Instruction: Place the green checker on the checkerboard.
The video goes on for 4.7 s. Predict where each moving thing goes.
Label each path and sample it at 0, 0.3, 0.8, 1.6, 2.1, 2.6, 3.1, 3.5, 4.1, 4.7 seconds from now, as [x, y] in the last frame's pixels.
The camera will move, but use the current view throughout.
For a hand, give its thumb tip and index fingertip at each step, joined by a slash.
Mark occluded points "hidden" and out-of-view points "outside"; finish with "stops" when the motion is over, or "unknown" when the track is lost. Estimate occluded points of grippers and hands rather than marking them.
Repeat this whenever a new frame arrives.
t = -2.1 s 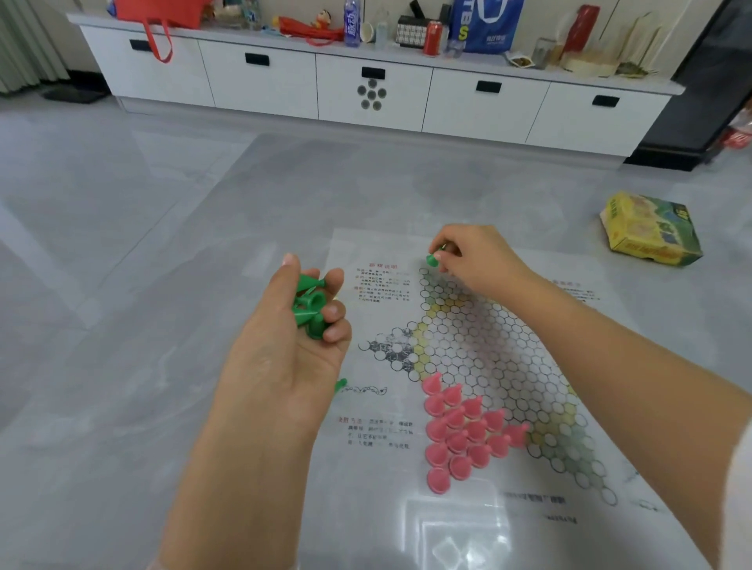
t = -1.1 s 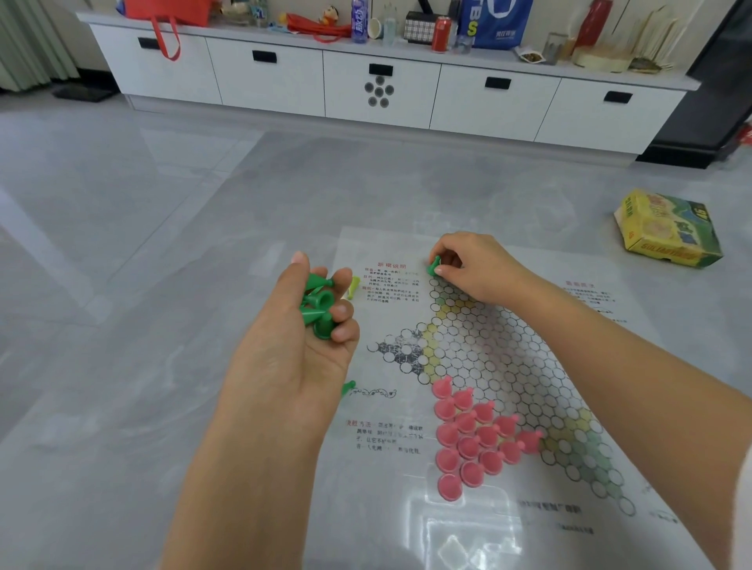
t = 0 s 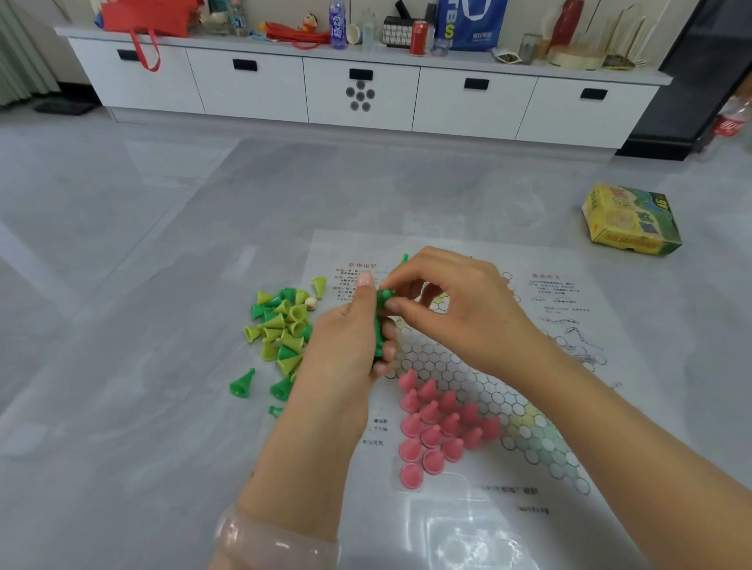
green cone checker: [384, 297] [451, 255] [419, 272] [418, 273] hidden hidden hidden hidden [418, 272] [418, 272]
handful of green checkers: [378, 335] [360, 342] [358, 315] [362, 315] [362, 302] [364, 312] [366, 322] [365, 323] hidden hidden
left hand: [365, 276]/[399, 309] [363, 319]/[371, 305] [377, 298]/[383, 303] [382, 300]/[390, 301] [382, 267]/[410, 322] [397, 274]/[426, 324] [368, 322]/[385, 303] [368, 321]/[384, 301] [365, 320]/[381, 297] [381, 323]/[380, 257]
right hand: [390, 295]/[383, 288] [452, 254]/[447, 247] [421, 268]/[419, 264] [420, 267]/[419, 263] [415, 271]/[398, 266] [400, 281]/[390, 286] [405, 259]/[401, 266] [408, 258]/[404, 267] [421, 238]/[414, 244] [385, 306]/[372, 311]

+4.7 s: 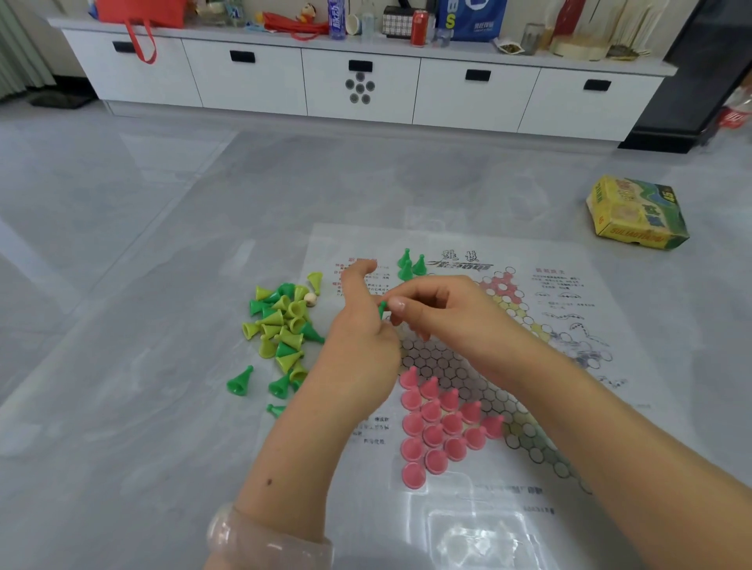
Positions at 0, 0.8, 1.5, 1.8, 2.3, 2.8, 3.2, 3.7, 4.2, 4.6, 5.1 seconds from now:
green cone checker: [383, 308] [469, 246] [437, 267] [434, 273] stops
handful of green checkers: hidden [347, 251] [361, 266] hidden hidden hidden hidden hidden [292, 291] [280, 284] [305, 205]
left hand: [382, 319]/[380, 251] [353, 247]/[368, 231] [373, 258]/[375, 257] [365, 238]/[360, 247] [349, 230]/[354, 239] [221, 259]/[244, 282] [281, 291]/[262, 295] [289, 288]/[279, 282] [301, 297]/[284, 283] [288, 287]/[269, 274] [313, 193]/[331, 202]
right hand: [386, 302]/[373, 307] [479, 237]/[469, 238] [444, 259]/[439, 258] [440, 264]/[434, 263] [436, 267]/[431, 263] [453, 246]/[440, 247] [461, 242]/[442, 250] stops

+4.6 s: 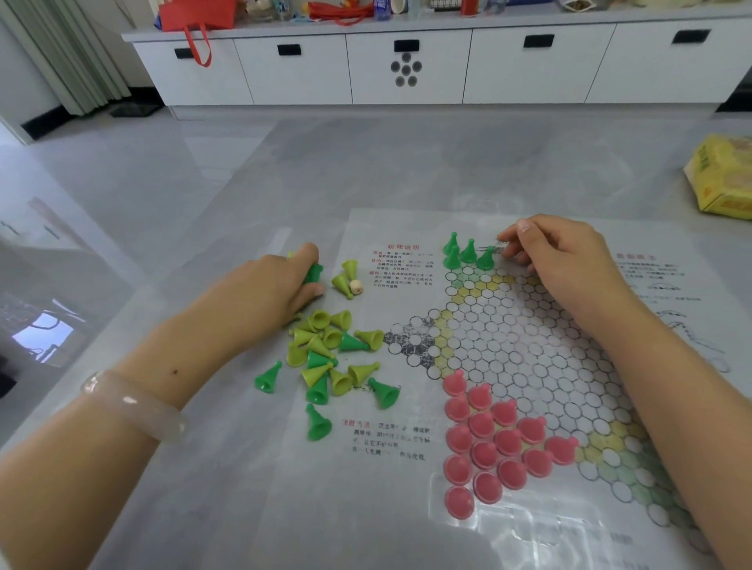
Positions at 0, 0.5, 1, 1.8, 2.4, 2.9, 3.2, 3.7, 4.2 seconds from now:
green cone checker: hidden hidden [440, 212] [466, 258] [472, 256] [468, 266] stops
handful of green checkers: [313, 274] [331, 181] [419, 247] [444, 284] [398, 273] [396, 271] [396, 271] [397, 272] [436, 263]
left hand: [320, 276]/[302, 263] [340, 167]/[361, 176] [429, 199]/[457, 219] [474, 226]/[473, 272] [413, 257]/[421, 252] [410, 257]/[415, 250] [414, 255]/[416, 250] [415, 254]/[422, 247] [450, 251]/[470, 244]
right hand: [523, 219]/[497, 235] [524, 218]/[495, 234] [542, 203]/[512, 217] [469, 245]/[458, 241] [476, 242]/[469, 240] [471, 250]/[465, 249] [470, 250]/[461, 247] [474, 235]/[464, 230] [442, 257]/[427, 234]

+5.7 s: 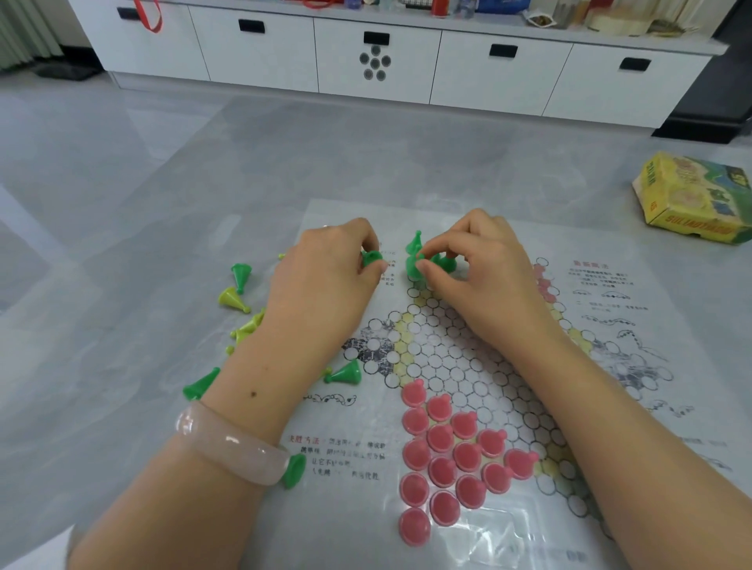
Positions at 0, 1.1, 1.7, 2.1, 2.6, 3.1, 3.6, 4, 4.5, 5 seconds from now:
green cone checker: [371, 257] [378, 244] [411, 257] [492, 222] [469, 268] stops
green cone checker: [345, 374] [345, 374] [345, 374] [345, 374] [345, 374] [345, 374] [345, 374] [345, 374] [342, 376] [357, 322]
green cone checker: [294, 470] [294, 470] [294, 470] [294, 470] [294, 470] [294, 470] [294, 470] [294, 470] [294, 470] [285, 485]
left hand: [382, 250]/[374, 244] [377, 248]/[383, 220] [411, 262]/[407, 242] [347, 240]/[356, 209] [325, 252]/[353, 223] [335, 252]/[357, 224] [208, 160]/[194, 180] [225, 379]/[198, 371] [180, 459]/[206, 455] [329, 432]/[275, 398]
right hand: [418, 259]/[419, 256] [421, 249]/[420, 234] [420, 247]/[411, 238] [499, 216]/[495, 214] [477, 259]/[469, 256] [473, 262]/[464, 259] [510, 220]/[498, 228] [379, 339]/[363, 326] [333, 367]/[323, 352] [347, 341]/[339, 346]

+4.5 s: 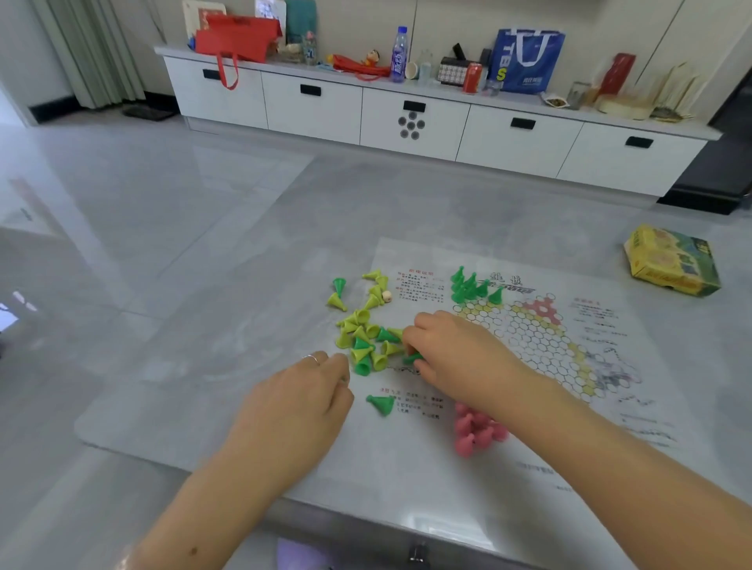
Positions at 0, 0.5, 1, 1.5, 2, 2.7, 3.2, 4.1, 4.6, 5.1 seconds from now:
green cone checker: [411, 357] [442, 311] [504, 334] [518, 336] [498, 331] [522, 320] [521, 305] [484, 301] hidden hidden
green cone checker: [387, 336] [387, 336] [387, 336] [387, 336] [387, 336] [387, 336] [382, 315] [404, 321] [425, 317] [446, 305]
handful of green checkers: hidden hidden hidden [330, 359] hidden hidden [373, 327] [398, 330] [410, 329] [414, 330]
left hand: [344, 376]/[343, 385] [413, 382]/[374, 362] [333, 404]/[347, 390] [330, 327]/[343, 346] [381, 343]/[358, 343] [377, 325]/[367, 324] [388, 305]/[386, 303] [409, 308]/[408, 304] [433, 313]/[427, 313] [440, 315]/[430, 313]
right hand: [412, 346]/[402, 339] [441, 318]/[439, 319] [504, 339]/[501, 340] [518, 337]/[517, 336] [499, 334]/[499, 334] [533, 321]/[531, 315] [524, 300]/[521, 293] [489, 292]/[486, 288] [462, 302]/[447, 303] [467, 288]/[459, 290]

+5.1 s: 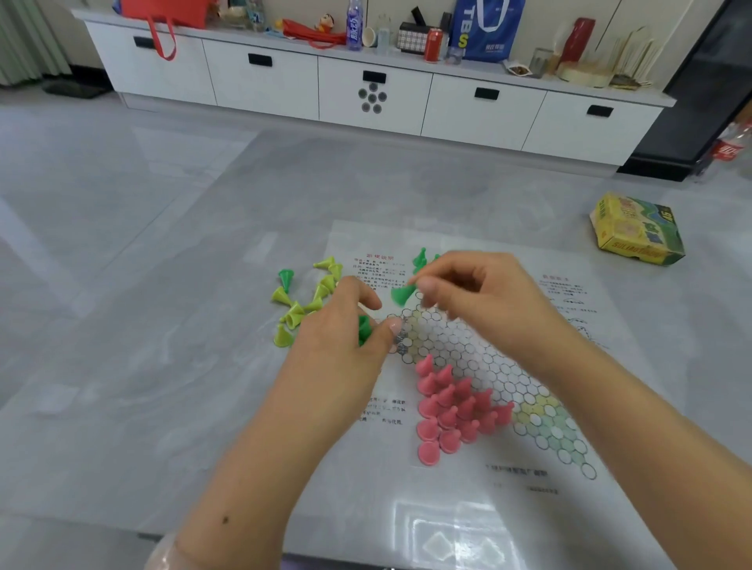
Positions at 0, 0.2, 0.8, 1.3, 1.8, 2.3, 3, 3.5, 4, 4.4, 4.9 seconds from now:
green cone checker: [403, 294] [444, 266] [436, 285] [437, 286] [436, 286] hidden hidden hidden hidden hidden hidden
green cone checker: hidden hidden hidden hidden hidden [353, 307] [352, 298] [378, 262] [422, 286] stops
handful of green checkers: [364, 328] [367, 338] [361, 337] [358, 334] [354, 329] [350, 331] [343, 334] [347, 323] [343, 325] [340, 327] [336, 326]
left hand: [393, 308]/[382, 307] [393, 315]/[386, 327] [388, 322]/[386, 327] [378, 317]/[381, 322] [372, 311]/[376, 316] [374, 294]/[367, 310] [343, 267]/[375, 302] [343, 273]/[367, 289] [333, 305]/[351, 287] [324, 288]/[335, 281] [314, 288]/[326, 278]
right hand: [424, 274]/[415, 278] [449, 249]/[445, 256] [434, 267]/[433, 272] [438, 264]/[436, 271] [433, 265]/[436, 271] [390, 307]/[348, 289] [348, 304]/[348, 285] [389, 247]/[384, 255] [422, 266]/[423, 269] stops

